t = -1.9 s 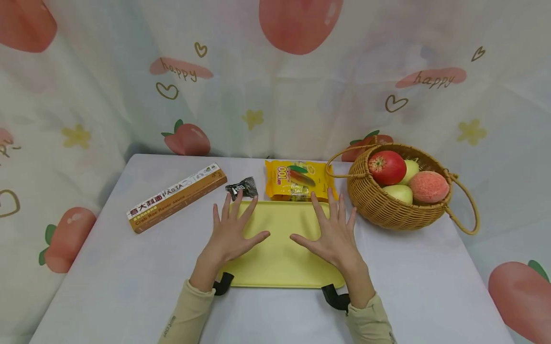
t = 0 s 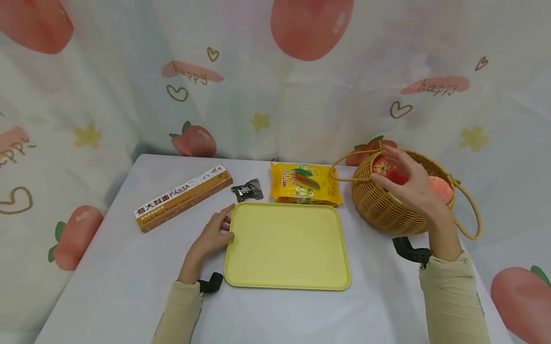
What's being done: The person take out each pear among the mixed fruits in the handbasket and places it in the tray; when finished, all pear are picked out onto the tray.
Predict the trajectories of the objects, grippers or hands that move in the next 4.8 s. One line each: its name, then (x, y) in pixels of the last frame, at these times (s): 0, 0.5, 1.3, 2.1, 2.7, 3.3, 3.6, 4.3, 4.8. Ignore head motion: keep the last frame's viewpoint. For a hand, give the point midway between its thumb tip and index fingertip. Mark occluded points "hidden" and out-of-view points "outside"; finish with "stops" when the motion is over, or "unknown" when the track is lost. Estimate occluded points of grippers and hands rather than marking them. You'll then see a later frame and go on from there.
yellow-green pear: (415, 174) (415, 174) (414, 172) (416, 155) (404, 153) (367, 167) (344, 175) (305, 192) (287, 209)
right hand: (384, 162) (413, 148) (416, 173) (422, 153) (414, 153) (377, 165) (353, 174) (314, 192) (296, 208)

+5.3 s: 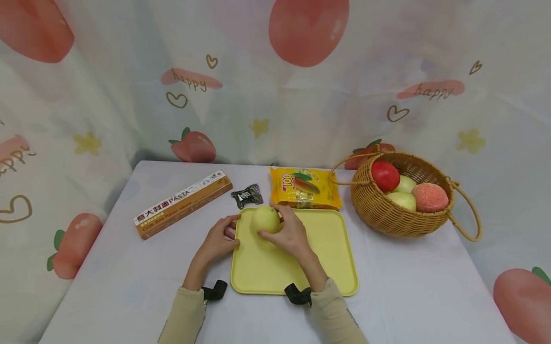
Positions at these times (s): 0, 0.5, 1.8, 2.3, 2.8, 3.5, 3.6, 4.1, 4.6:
yellow-green pear: (266, 220) (258, 219) stops
pink and cream peach: (430, 197) (430, 197) (430, 197) (430, 197) (427, 191) (426, 180) stops
right hand: (275, 218) (268, 216) (331, 201) (406, 185) (407, 180) (405, 193) (405, 194) (405, 196) (407, 192)

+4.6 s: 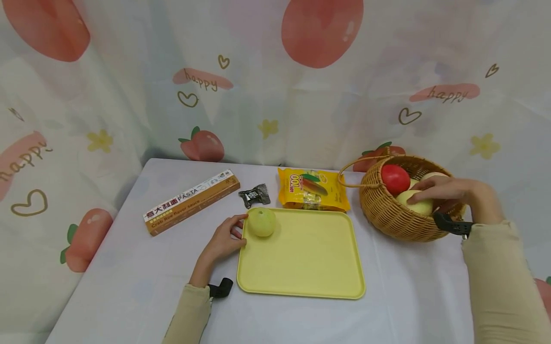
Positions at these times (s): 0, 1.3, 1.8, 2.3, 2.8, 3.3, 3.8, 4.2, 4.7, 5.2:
yellow-green pear: (415, 204) (370, 186) (332, 198) (306, 216) (293, 222) stops
right hand: (417, 196) (376, 181) (339, 195) (313, 211) (300, 219) (297, 218) (308, 209) (327, 198) (375, 179) (398, 173)

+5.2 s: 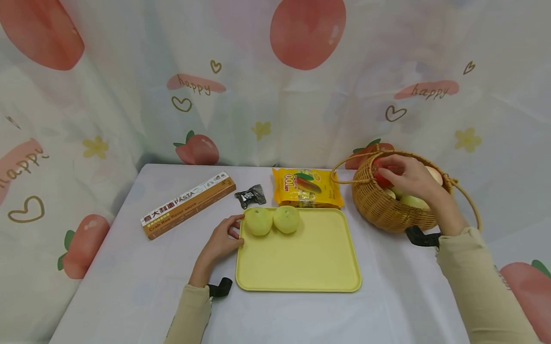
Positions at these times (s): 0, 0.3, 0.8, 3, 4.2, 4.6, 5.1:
yellow-green pear: (389, 194) (389, 194) (389, 194) hidden (387, 162) (379, 165) (358, 181)
red apple: (384, 174) (395, 168) (395, 181) (407, 195) stops
right hand: (387, 168) (397, 163) (405, 165) unknown

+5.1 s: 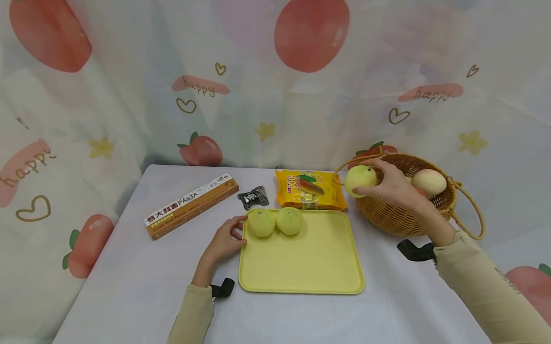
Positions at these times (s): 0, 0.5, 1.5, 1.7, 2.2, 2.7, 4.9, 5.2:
yellow-green pear: (361, 182) (334, 201) (318, 218) stops
yellow-green pear: (400, 184) (400, 184) (400, 184) (400, 184) (400, 184) (400, 184) (391, 185) (387, 184)
right hand: (365, 177) (340, 199) (324, 216) (324, 216) (322, 216) (333, 202) (396, 178) (401, 184)

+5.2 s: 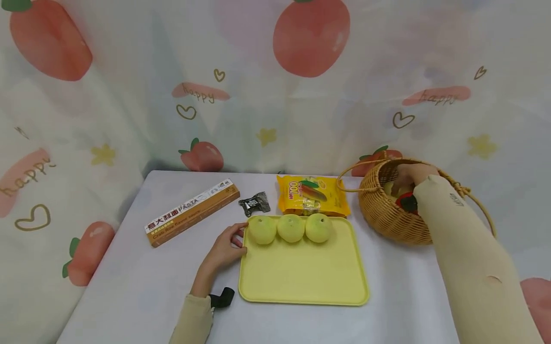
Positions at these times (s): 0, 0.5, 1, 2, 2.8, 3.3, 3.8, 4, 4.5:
yellow-green pear: (392, 189) (390, 185) (389, 180) (397, 174) (365, 200) (339, 222) (310, 240) (296, 246) (268, 262)

